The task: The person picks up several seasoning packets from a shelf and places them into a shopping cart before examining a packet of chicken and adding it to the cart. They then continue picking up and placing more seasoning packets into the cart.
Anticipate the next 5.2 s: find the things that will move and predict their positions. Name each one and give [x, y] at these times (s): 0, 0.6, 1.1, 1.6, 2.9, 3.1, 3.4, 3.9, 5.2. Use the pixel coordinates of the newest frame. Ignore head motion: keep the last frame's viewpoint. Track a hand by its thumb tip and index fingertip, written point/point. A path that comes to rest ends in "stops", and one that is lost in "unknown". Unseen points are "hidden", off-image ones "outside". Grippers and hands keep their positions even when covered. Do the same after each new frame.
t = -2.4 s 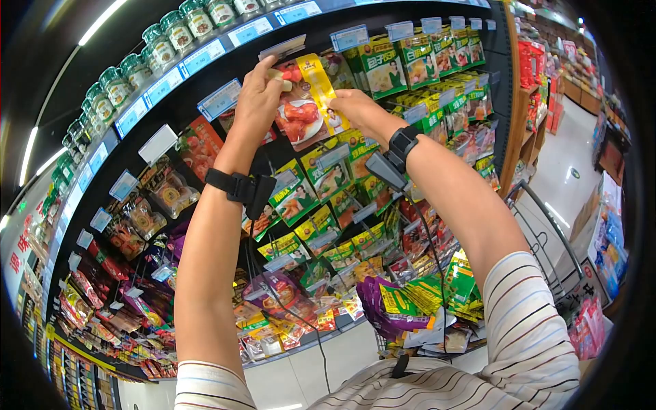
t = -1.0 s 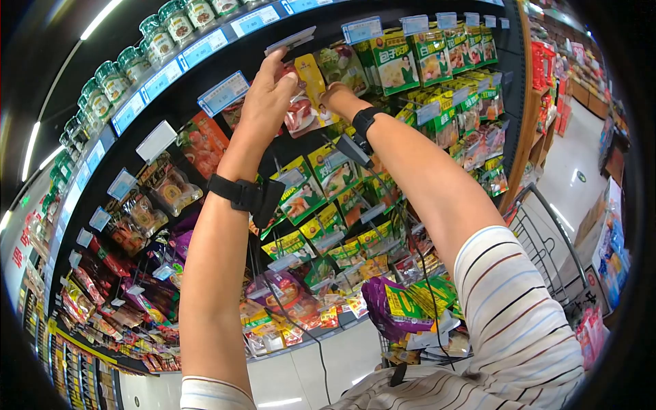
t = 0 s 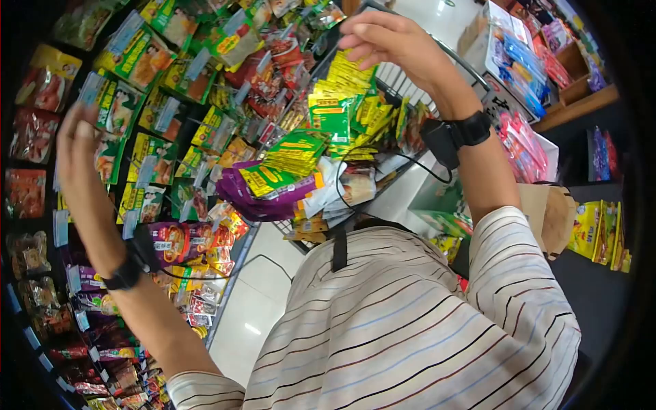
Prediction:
left hand: [83, 122]/[82, 104] [248, 192]/[242, 184] [263, 205]/[261, 197] [267, 215]/[266, 210] [279, 207]/[279, 204] [282, 208]/[282, 205] [283, 211]/[285, 207] [282, 218]/[283, 214] [287, 214]/[289, 212]
right hand: [360, 25]/[344, 29] [426, 96]/[420, 96] [391, 102]/[389, 102] [380, 148]/[382, 143] [389, 155]/[388, 149] [392, 154]/[392, 151] [382, 150]/[384, 150] [389, 157]/[390, 157] [377, 145]/[377, 145]

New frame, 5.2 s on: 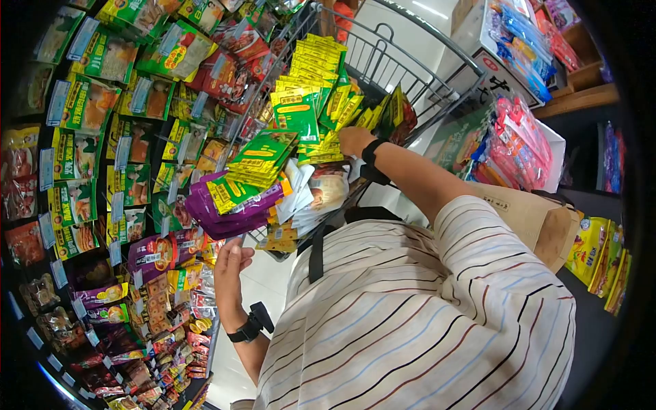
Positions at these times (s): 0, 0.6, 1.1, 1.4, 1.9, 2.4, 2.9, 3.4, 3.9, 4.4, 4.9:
green and yellow chili powder packet: hidden hidden hidden hidden hidden [269, 78] [143, 255] [134, 298] [132, 288] [159, 274] [206, 263]
left hand: [234, 247]/[241, 240] [232, 251]/[237, 244] [223, 265]/[229, 259] [221, 264]/[228, 258] [224, 265]/[230, 260] [219, 250]/[220, 239] [159, 257]/[157, 238] [124, 312]/[129, 292] [140, 306]/[139, 287] [167, 290]/[170, 280] [209, 286]/[212, 275]
right hand: [345, 146]/[346, 145] [325, 120]/[331, 125] [310, 98]/[312, 93] [309, 97]/[313, 96] [304, 103]/[308, 105] [279, 81]/[282, 82] [142, 269]/[143, 257] [142, 292]/[146, 285] [139, 286]/[142, 284] [165, 281]/[169, 273] [221, 265]/[219, 261]

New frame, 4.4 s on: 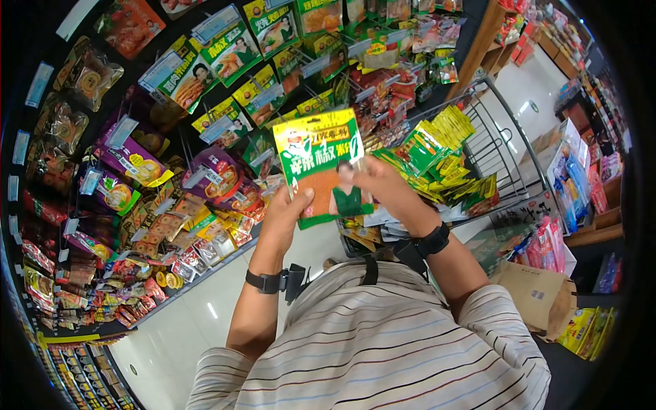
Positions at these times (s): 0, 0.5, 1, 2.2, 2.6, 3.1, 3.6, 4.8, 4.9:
green and yellow chili powder packet: [324, 167] [344, 200] [372, 198] [402, 184] [400, 179] [399, 170] [384, 162] [354, 162] [355, 161]
left hand: [310, 190]/[312, 185] [332, 221]/[332, 216] [361, 219]/[358, 214] [393, 204]/[386, 202] [392, 196]/[385, 194] [387, 187]/[381, 185] [369, 176]/[367, 176] [340, 173]/[342, 168] [341, 171]/[344, 167]
right hand: [348, 173]/[344, 173] [367, 208]/[358, 206] [396, 198]/[388, 198] [424, 180]/[417, 182] [421, 172]/[415, 176] [418, 162]/[411, 164] [403, 155]/[397, 154] [375, 155]/[368, 152] [376, 155]/[370, 152]

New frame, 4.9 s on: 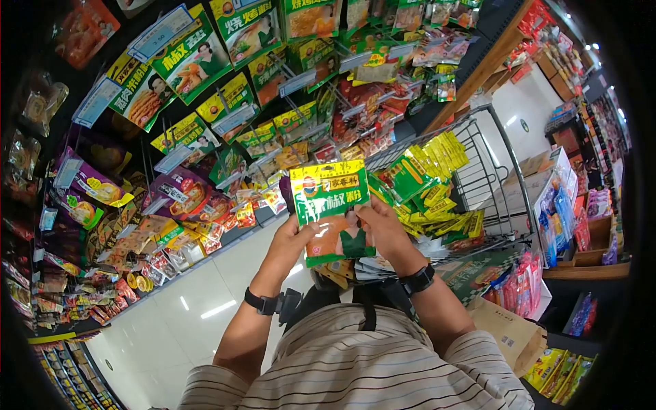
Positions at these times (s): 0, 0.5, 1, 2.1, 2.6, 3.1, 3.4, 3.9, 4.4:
green and yellow chili powder packet: [333, 211] [352, 198] [369, 192] [403, 193] [407, 190] [399, 189] [400, 190] [409, 193] [400, 193]
left hand: [316, 224]/[319, 216] [337, 216]/[336, 208] [357, 212]/[354, 201] [387, 209]/[384, 205] [396, 205]/[392, 200] [383, 207]/[379, 206] [384, 208]/[382, 207] [394, 210]/[390, 208] [386, 211]/[382, 206]
right hand: [359, 208]/[351, 201] [376, 191]/[369, 190] [391, 183]/[383, 181] [423, 183]/[411, 179] [426, 182]/[415, 178] [423, 174]/[408, 177] [428, 173]/[412, 182] [436, 176]/[423, 181] [432, 176]/[413, 179]

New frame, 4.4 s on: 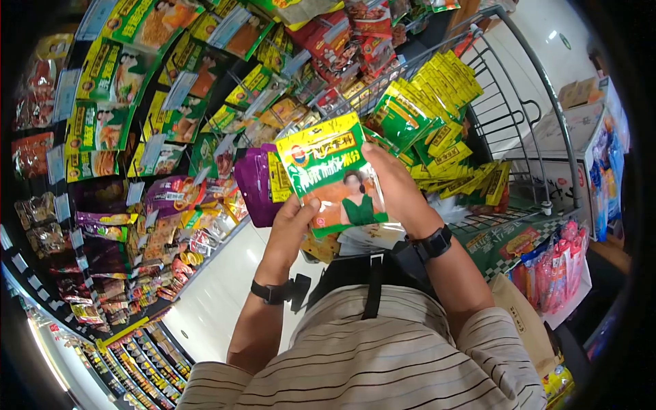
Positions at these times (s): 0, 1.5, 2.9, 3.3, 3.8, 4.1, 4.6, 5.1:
green and yellow chili powder packet: [332, 175] [251, 134] [210, 109] [201, 106] [202, 100] [201, 100] [201, 87] [203, 75]
left hand: [316, 201]/[320, 190] [228, 152]/[236, 142] [181, 115]/[190, 111] [176, 115]/[185, 109] [173, 108]/[182, 102] [171, 107]/[183, 104] [183, 109]/[186, 109] [213, 170]/[214, 163]
right hand: [370, 147]/[356, 149] [257, 109]/[252, 110] [207, 86]/[211, 90] [197, 84]/[201, 85] [202, 77]/[205, 76] [202, 75]/[204, 74] [191, 67]/[205, 63] [202, 69]/[218, 58]

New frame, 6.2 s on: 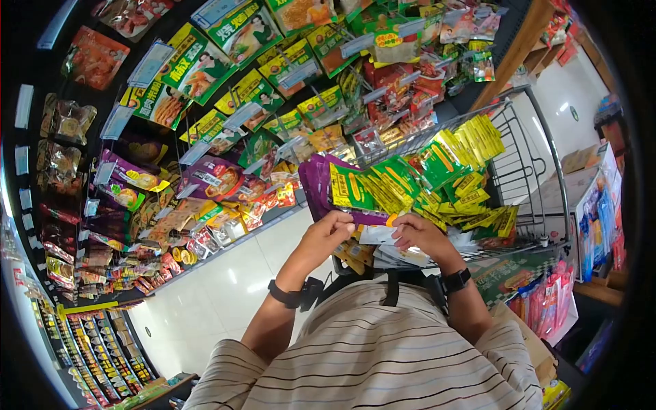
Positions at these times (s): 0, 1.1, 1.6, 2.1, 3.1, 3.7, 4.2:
left hand: [349, 229]/[350, 221] [313, 238]/[317, 233] [318, 240]/[323, 236] [329, 246]/[332, 242] [380, 255]/[378, 252] [375, 257]/[373, 254] [374, 255]/[371, 252]
right hand: [403, 228]/[395, 226] [361, 230]/[360, 234] [377, 247]/[374, 248] [419, 237]/[415, 235] [469, 221]/[465, 220] [471, 197]/[466, 196] [484, 167]/[480, 165]

